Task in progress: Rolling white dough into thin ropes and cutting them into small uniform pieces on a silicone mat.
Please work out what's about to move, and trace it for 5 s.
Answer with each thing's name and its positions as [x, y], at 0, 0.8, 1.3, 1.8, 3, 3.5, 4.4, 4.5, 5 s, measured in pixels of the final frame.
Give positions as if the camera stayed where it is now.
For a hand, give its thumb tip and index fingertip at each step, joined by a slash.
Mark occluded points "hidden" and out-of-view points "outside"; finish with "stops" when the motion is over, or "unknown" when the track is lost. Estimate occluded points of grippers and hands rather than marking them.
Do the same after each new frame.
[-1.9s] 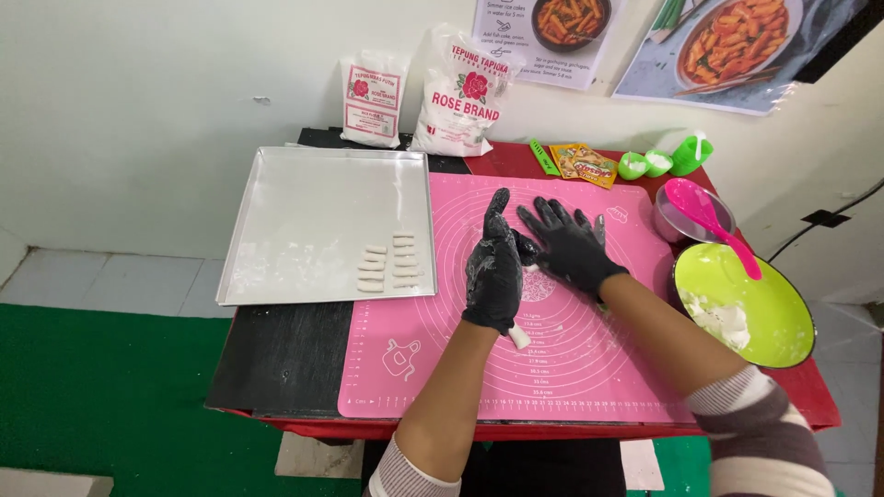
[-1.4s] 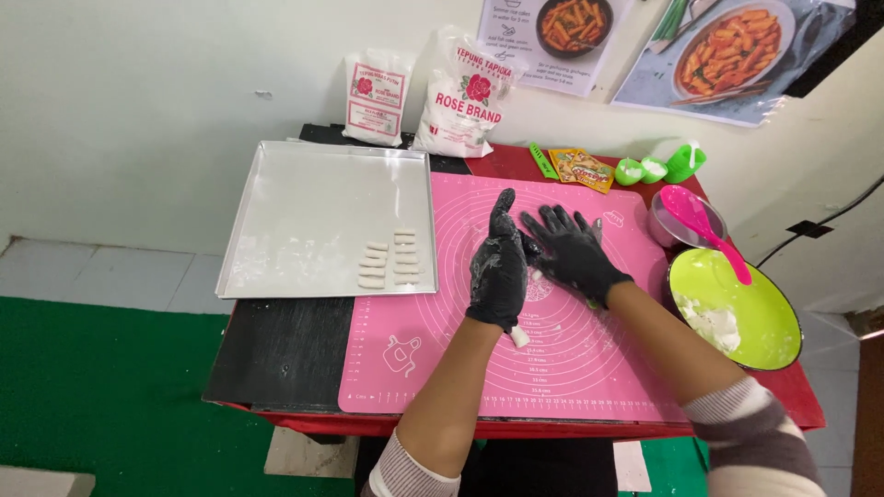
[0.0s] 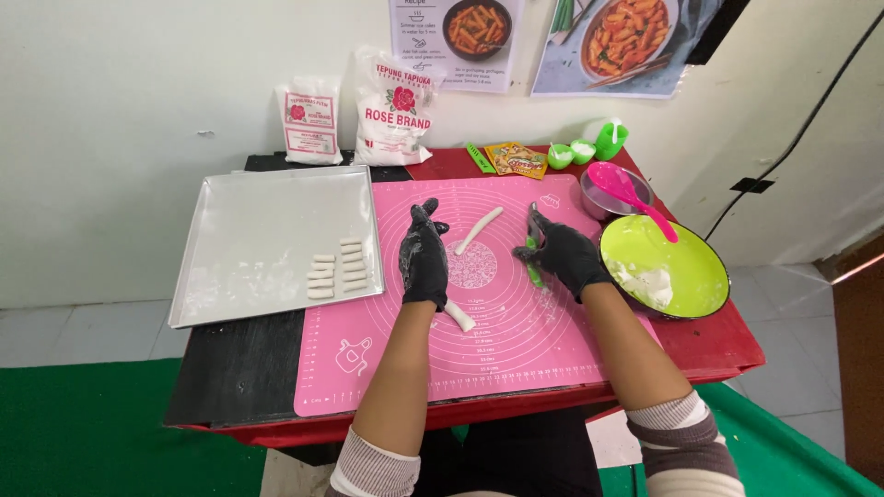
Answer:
green-handled knife: [532, 251] [534, 221] [531, 223] [528, 226] [527, 227] [528, 225] [526, 229] stops
left hand: [428, 228]/[426, 204] [418, 207]/[465, 227] [418, 207]/[466, 224] [437, 213]/[467, 224] [428, 205]/[471, 226] [424, 207]/[470, 228] [422, 215]/[445, 206] stops
right hand: [516, 249]/[532, 212] [537, 236]/[539, 216] [539, 233]/[539, 219] [535, 238]/[536, 223] stops

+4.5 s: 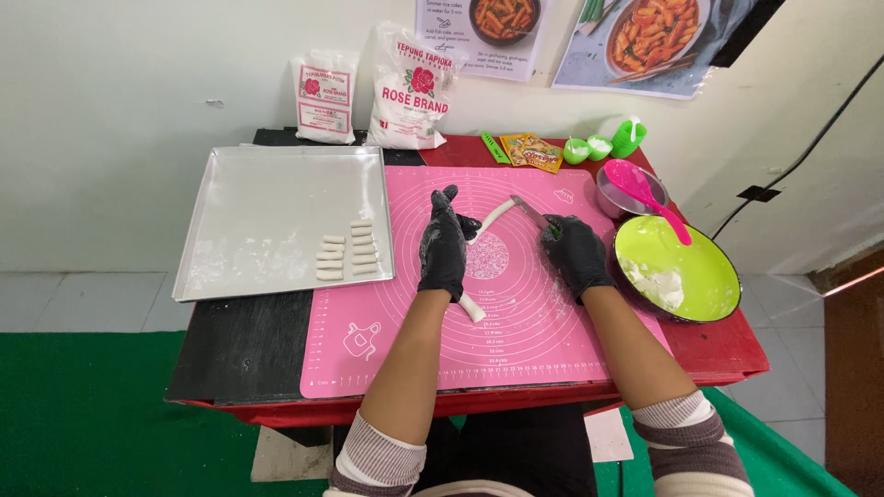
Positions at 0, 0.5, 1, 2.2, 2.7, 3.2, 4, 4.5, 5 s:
left hand: [438, 199]/[460, 192] [438, 199]/[461, 192] [440, 195]/[481, 211] [424, 198]/[454, 192] [430, 196]/[468, 197] [425, 198]/[455, 191] [425, 197]/[456, 191] [443, 199]/[476, 204] [434, 198]/[478, 204]

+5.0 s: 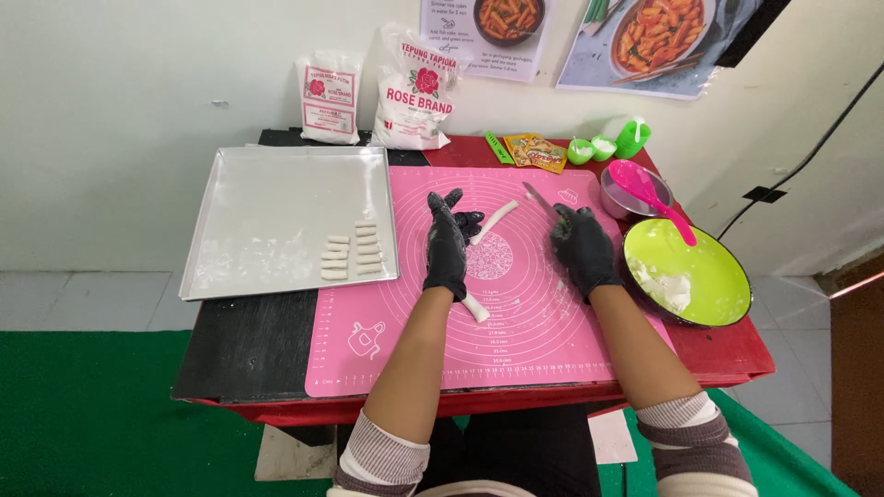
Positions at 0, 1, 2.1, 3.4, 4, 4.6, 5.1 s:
green-handled knife: [551, 211] [528, 227] [528, 228] [511, 233] [511, 233] [509, 238] [512, 243]
long white dough rope: [492, 221] [492, 221] [492, 221] [491, 224] [489, 224] [487, 226] [477, 242]
left hand: [438, 198]/[482, 204] [444, 199]/[484, 205] [433, 197]/[469, 196] [431, 199]/[459, 193] stops
right hand: [554, 227]/[557, 207] [530, 241]/[529, 225] [530, 240]/[526, 222] [516, 255]/[512, 235] [516, 254]/[511, 235] stops

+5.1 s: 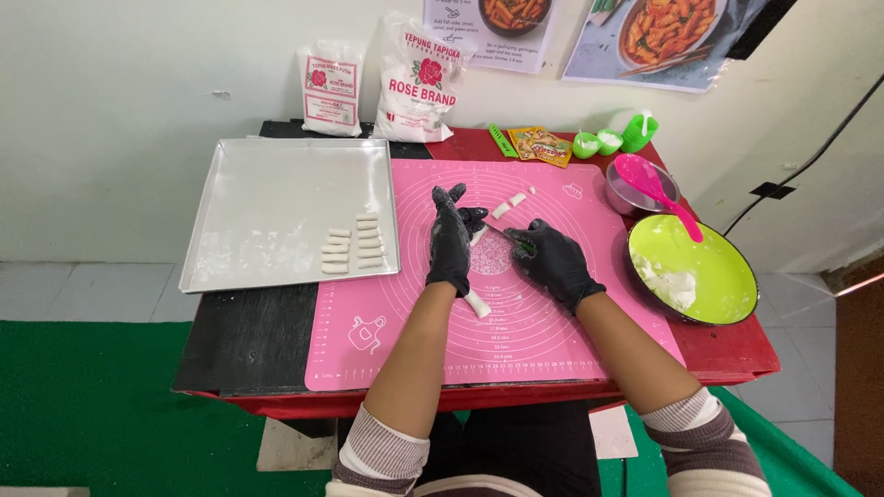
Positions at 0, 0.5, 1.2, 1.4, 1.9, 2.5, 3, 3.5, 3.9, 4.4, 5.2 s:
green-handled knife: [512, 237] [512, 239] [562, 206] [567, 213] [513, 210] stops
small white dough piece: [501, 210] [501, 210] [501, 210] [501, 210] [501, 210] [509, 219] [516, 227] [524, 239] stops
left hand: [432, 192]/[462, 189] [433, 190]/[459, 188] [451, 195]/[469, 190] [435, 192]/[466, 187] stops
right hand: [517, 253]/[506, 232] [517, 253]/[507, 234] [568, 227]/[569, 199] [572, 238]/[583, 203] [532, 226]/[509, 195] [511, 230]/[488, 206] [528, 228]/[509, 206] [550, 259]/[515, 232] [549, 260]/[511, 230] [546, 256]/[514, 220] [546, 244]/[516, 226]

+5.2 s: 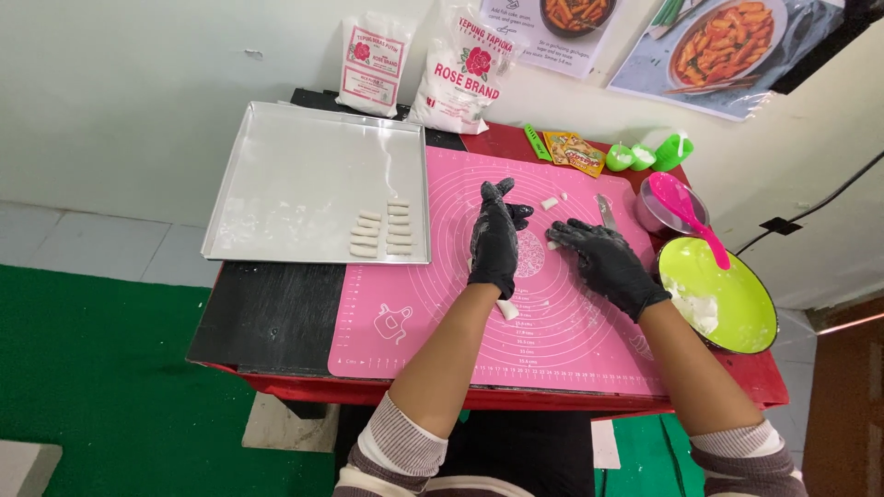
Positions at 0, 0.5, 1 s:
small white dough piece: [555, 244] [556, 243] [571, 216]
right hand: [580, 255]/[551, 232] [556, 248]/[550, 236] [578, 208]/[569, 206]

